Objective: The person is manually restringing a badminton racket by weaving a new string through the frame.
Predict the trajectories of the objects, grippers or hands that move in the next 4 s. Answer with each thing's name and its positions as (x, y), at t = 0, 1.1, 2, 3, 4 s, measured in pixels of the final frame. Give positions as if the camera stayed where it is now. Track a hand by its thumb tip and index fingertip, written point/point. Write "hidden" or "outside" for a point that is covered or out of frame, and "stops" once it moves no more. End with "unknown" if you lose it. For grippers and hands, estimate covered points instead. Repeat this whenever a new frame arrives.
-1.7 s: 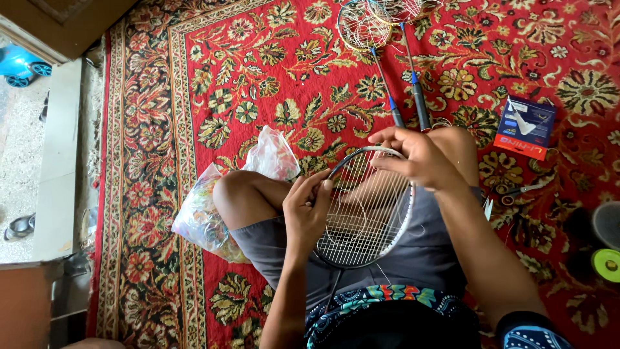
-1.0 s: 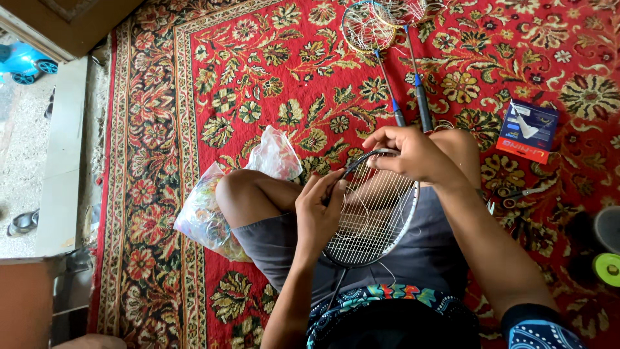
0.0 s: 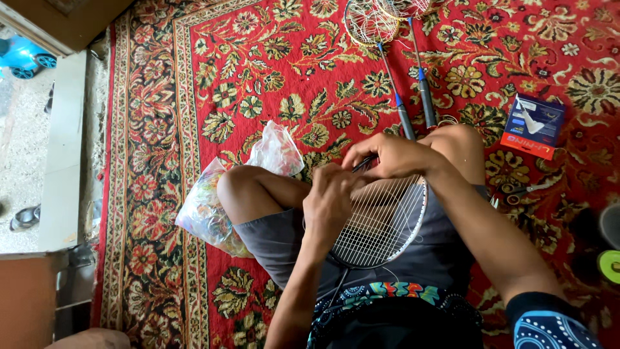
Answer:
black and white badminton racket: (376, 213) (388, 198) (391, 202) (329, 182) (313, 177)
thin white racket string: (360, 186) (351, 208) (354, 216) (382, 209) (373, 208)
left hand: (347, 180)/(355, 179) (352, 209)/(346, 192) (360, 219)/(357, 205) (293, 143)/(293, 154) (272, 139)/(271, 155)
right hand: (354, 185)/(338, 172) (350, 198)/(362, 179) (350, 203)/(363, 182) (414, 179)/(409, 178) (464, 163)/(458, 137)

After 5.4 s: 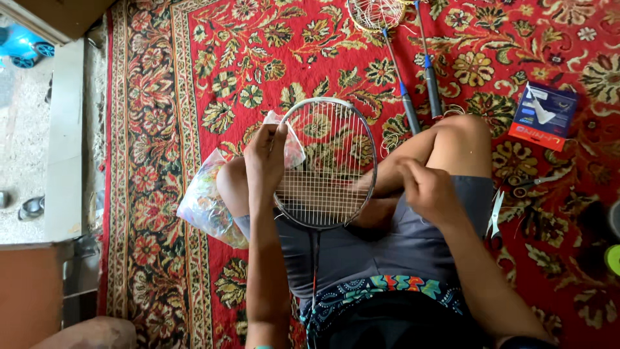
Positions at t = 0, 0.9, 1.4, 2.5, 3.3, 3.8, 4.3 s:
black and white badminton racket: (324, 167) (339, 170) (257, 146) (338, 163) (343, 169) stops
thin white racket string: (384, 170) (408, 171) (433, 138) (398, 189) (402, 202) (401, 202) (392, 192)
left hand: (283, 128)/(284, 141) (287, 182)/(280, 169) (244, 163)/(242, 150) (281, 174)/(277, 161) (279, 183)/(276, 170) stops
right hand: (399, 165)/(403, 181) (441, 155)/(427, 162) (495, 130)/(497, 126) (408, 185)/(403, 186) (408, 193)/(407, 182) (412, 197)/(412, 179) (409, 202)/(411, 176)

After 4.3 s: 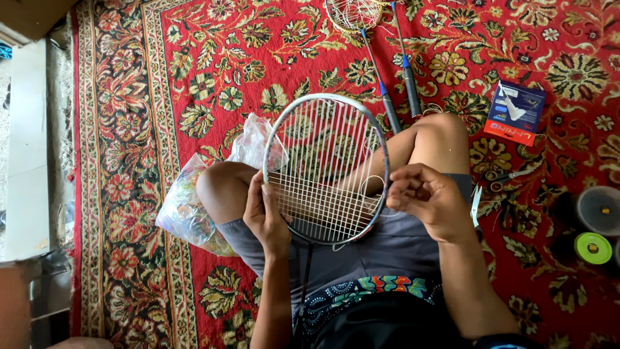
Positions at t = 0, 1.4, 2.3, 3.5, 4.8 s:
black and white badminton racket: (325, 173) (346, 179) (342, 186) (348, 185) (355, 189)
thin white racket string: (376, 192) (381, 187) (400, 192) (412, 204) (419, 212)
left hand: (262, 188)/(257, 174) (290, 207)/(283, 194) (290, 207)/(285, 195) (322, 199)/(295, 187) (342, 211)/(310, 193)
right hand: (393, 201)/(394, 176) (381, 186)/(393, 170) (387, 154)/(387, 129) (386, 158)/(381, 134) (376, 148)/(371, 120)

